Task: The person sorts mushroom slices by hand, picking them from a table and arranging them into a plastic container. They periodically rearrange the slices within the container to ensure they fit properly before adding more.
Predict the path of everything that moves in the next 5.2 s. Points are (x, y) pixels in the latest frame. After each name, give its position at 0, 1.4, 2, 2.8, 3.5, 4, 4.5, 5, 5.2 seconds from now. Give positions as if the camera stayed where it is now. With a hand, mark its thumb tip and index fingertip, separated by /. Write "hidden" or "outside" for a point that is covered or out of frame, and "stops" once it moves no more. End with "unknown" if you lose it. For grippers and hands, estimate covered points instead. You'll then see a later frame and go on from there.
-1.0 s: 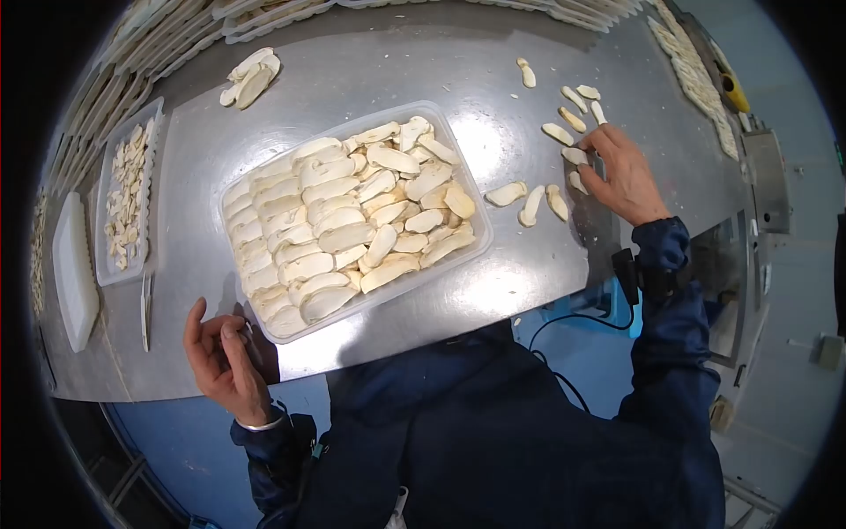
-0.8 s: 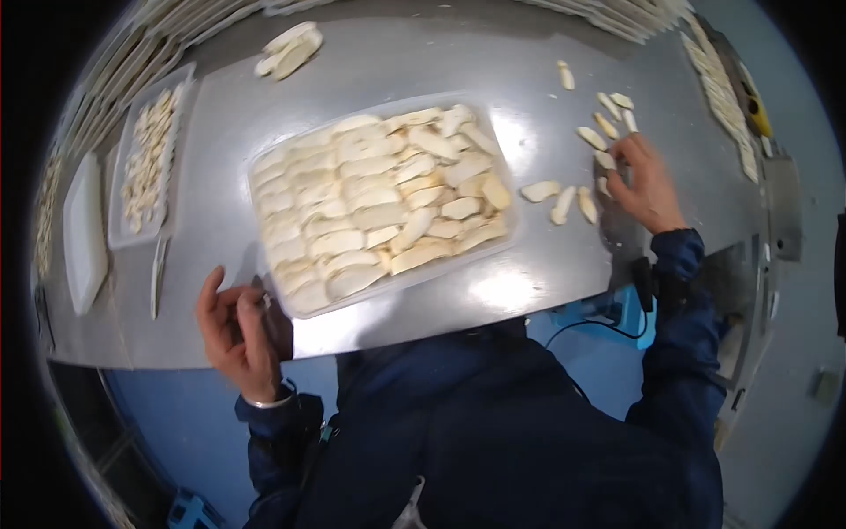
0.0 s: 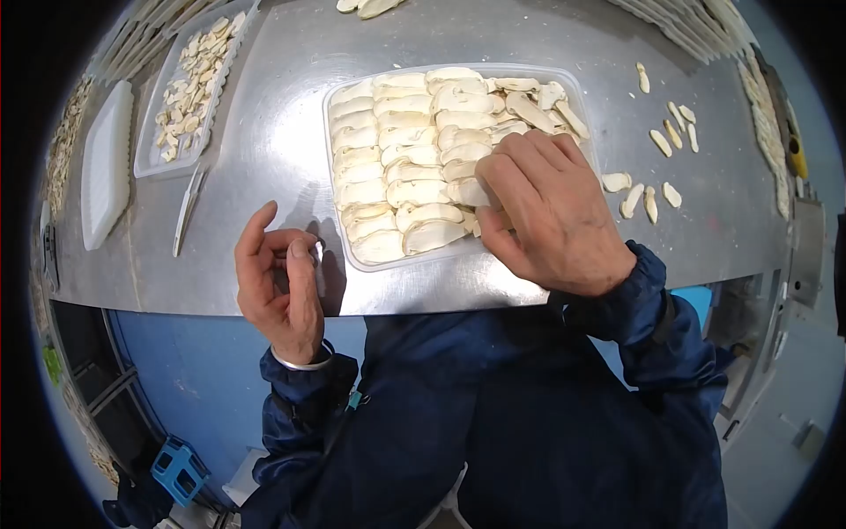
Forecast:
white oval mushroom slice: (671, 196) (608, 187) (473, 207) stops
broad cream mushroom slice: (616, 181) (616, 181) (616, 181) (616, 181) (619, 178) (620, 188) (620, 196) (510, 227) (478, 229)
right hand: (495, 209)/(497, 182) (622, 206)/(638, 184) (503, 226)/(503, 192) (638, 199)/(630, 179) (637, 199)/(638, 183) (632, 199)/(639, 187) (634, 212)/(642, 196) (541, 239)/(544, 219) (508, 243)/(510, 224)

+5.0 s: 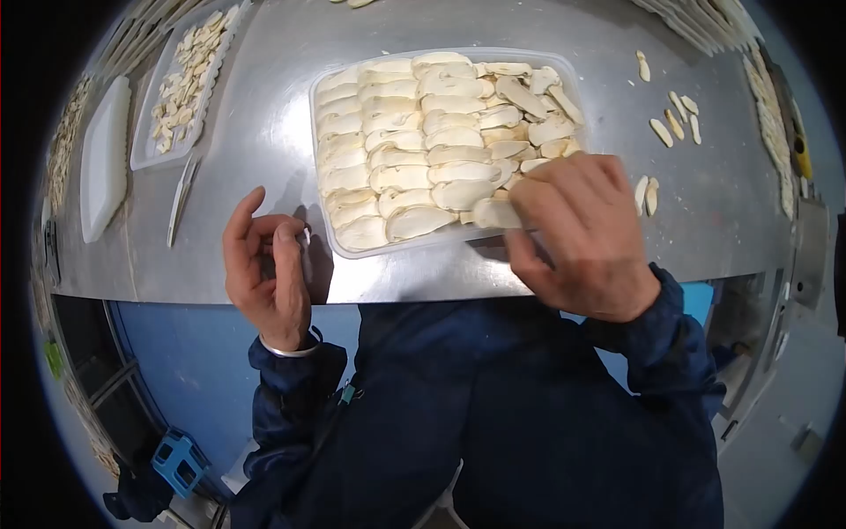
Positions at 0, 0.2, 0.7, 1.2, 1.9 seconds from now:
broad cream mushroom slice: (497, 213) (464, 215) stops
narrow tan-edged mushroom slice: (652, 196) (652, 196) (652, 196) (659, 191) (675, 181)
right hand: (529, 226)/(531, 204) (495, 230)/(495, 210) (689, 181)/(691, 167) (660, 200)/(673, 197) (677, 190)/(686, 178)

